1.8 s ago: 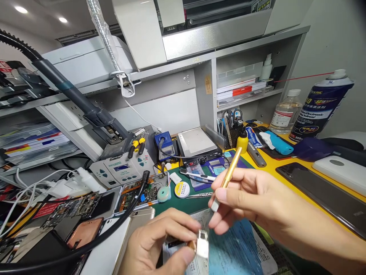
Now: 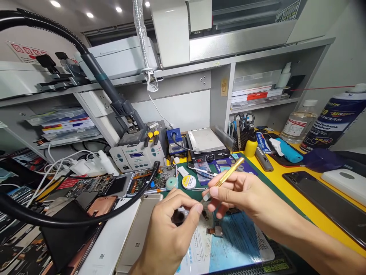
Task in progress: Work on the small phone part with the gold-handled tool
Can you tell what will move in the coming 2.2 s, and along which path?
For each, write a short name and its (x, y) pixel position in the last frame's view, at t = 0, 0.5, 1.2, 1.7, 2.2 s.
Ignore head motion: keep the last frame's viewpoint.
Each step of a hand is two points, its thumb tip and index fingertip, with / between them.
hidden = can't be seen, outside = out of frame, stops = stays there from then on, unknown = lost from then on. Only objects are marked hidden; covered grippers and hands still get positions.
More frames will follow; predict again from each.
left hand: (201, 205)/(203, 218) (185, 186)/(197, 199) (200, 199)/(201, 215) (189, 194)/(199, 207) (197, 198)/(200, 216)
right hand: (209, 193)/(211, 191) (211, 181)/(212, 182) (211, 194)/(209, 187) (212, 189)/(211, 183) (212, 198)/(210, 191)

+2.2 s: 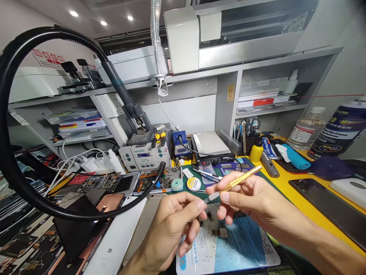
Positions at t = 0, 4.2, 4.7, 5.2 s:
gold-handled craft knife: (237, 181) (248, 165) stops
right hand: (219, 198)/(217, 192) (228, 164)/(223, 160) stops

